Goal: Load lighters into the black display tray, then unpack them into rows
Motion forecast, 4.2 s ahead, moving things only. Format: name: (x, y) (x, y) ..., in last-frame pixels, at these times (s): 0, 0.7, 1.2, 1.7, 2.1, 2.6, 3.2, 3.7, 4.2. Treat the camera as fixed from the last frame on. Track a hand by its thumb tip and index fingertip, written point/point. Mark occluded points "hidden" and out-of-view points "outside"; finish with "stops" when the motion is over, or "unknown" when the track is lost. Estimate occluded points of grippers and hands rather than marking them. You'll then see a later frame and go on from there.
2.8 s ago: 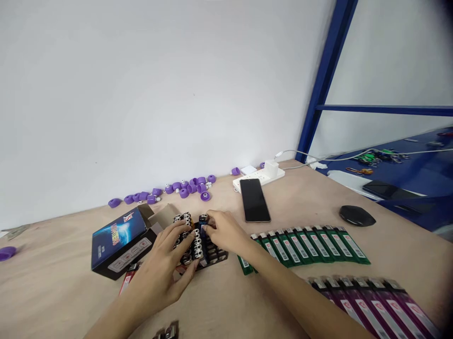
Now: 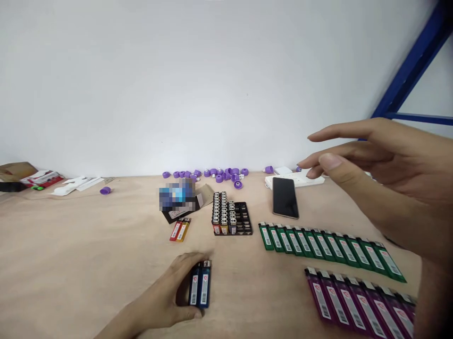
blue lighter: (205, 285) (252, 200) (236, 196) (231, 200) hidden hidden hidden hidden hidden
blue lighter: (195, 285) (234, 205) (221, 212) (223, 213) (230, 200) (243, 189) (234, 194) (231, 196) hidden
left hand: (195, 312)/(204, 256) (243, 213)/(248, 175) (226, 214)/(232, 207) (228, 215)/(231, 209) (236, 213)/(241, 178) (236, 214)/(238, 199) (233, 207)/(237, 207) (234, 204)/(238, 204) (231, 200)/(235, 196)
right hand: (323, 157)/(309, 137) (249, 183)/(251, 188) (236, 197)/(237, 196) (237, 203)/(225, 201) (236, 180)/(228, 180) (247, 181)/(245, 181) (237, 190)/(234, 189) (237, 196)/(231, 196) (248, 175)/(237, 170)

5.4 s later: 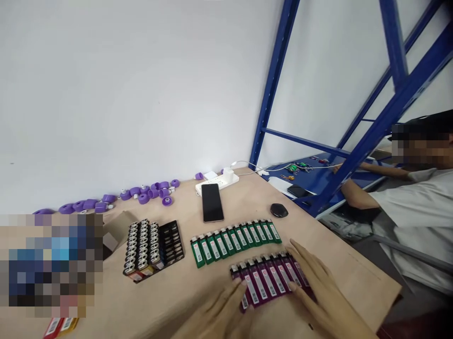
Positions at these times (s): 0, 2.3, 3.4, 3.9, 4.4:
green lighter: (197, 252) hidden hidden (194, 277) (182, 318)
green lighter: (206, 250) (206, 250) (206, 250) (201, 273) (193, 313)
green lighter: (214, 248) (214, 248) (214, 248) (208, 270) (199, 310)

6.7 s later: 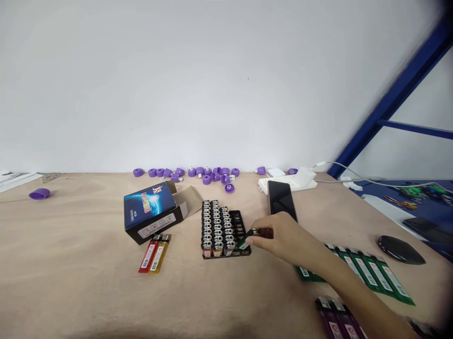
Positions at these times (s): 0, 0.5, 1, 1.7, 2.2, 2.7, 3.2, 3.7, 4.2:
green lighter: hidden hidden (230, 294) (235, 277) (242, 294) (242, 306) (243, 309) (243, 317) (237, 278)
green lighter: hidden hidden (249, 287) (246, 227) (243, 236) stops
right hand: (248, 238)/(263, 250) (244, 243)/(246, 252) (256, 241)/(250, 242) (255, 218)/(256, 225) (252, 231)/(244, 235) (260, 238)/(247, 243) (257, 239)/(244, 241) (264, 237)/(242, 230) (245, 261)/(236, 262)

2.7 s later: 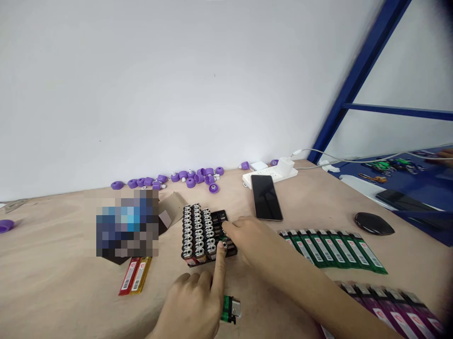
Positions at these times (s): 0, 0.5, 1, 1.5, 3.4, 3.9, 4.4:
green lighter: (230, 309) (232, 312) (232, 320) (212, 285) (219, 233) stops
left hand: (198, 295)/(223, 249) (198, 301)/(222, 253) (218, 312)/(235, 279) (242, 327)/(244, 324) unknown
right hand: (242, 237)/(229, 243) (239, 237)/(227, 242) (243, 236)/(221, 232) (220, 266)/(208, 270) (329, 211)/(310, 189) (321, 279)/(284, 230) (309, 276)/(279, 231)

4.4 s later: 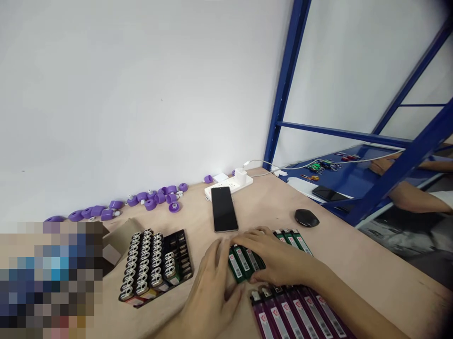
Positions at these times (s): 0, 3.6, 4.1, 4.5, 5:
green lighter: (236, 266) (168, 251) (168, 253) (168, 253) hidden
green lighter: (243, 262) hidden outside (181, 228) (173, 239)
green lighter: (253, 259) hidden hidden hidden (158, 295)
right hand: (255, 282)/(229, 243) (177, 243)/(181, 258) (183, 318)/(185, 326) (187, 219)/(187, 222) (174, 239)/(176, 246)

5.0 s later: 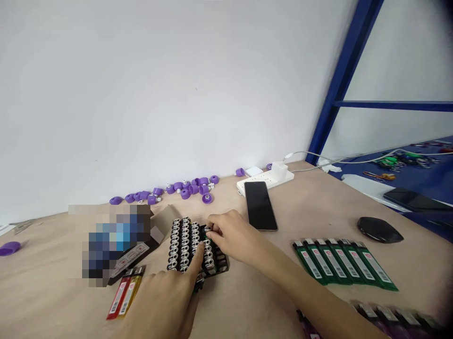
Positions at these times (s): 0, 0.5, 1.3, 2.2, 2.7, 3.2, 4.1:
green lighter: (210, 231) (210, 236) (208, 236) hidden hidden (199, 238) hidden
green lighter: (199, 282) (199, 285) (198, 286) (199, 288) (181, 281) (209, 209) (204, 232)
left hand: (183, 280)/(201, 244) (181, 287)/(201, 245) (184, 288)/(202, 245) (182, 292)/(202, 243) (204, 286)/(210, 293) (189, 254)/(195, 240) (205, 265)/(213, 243)

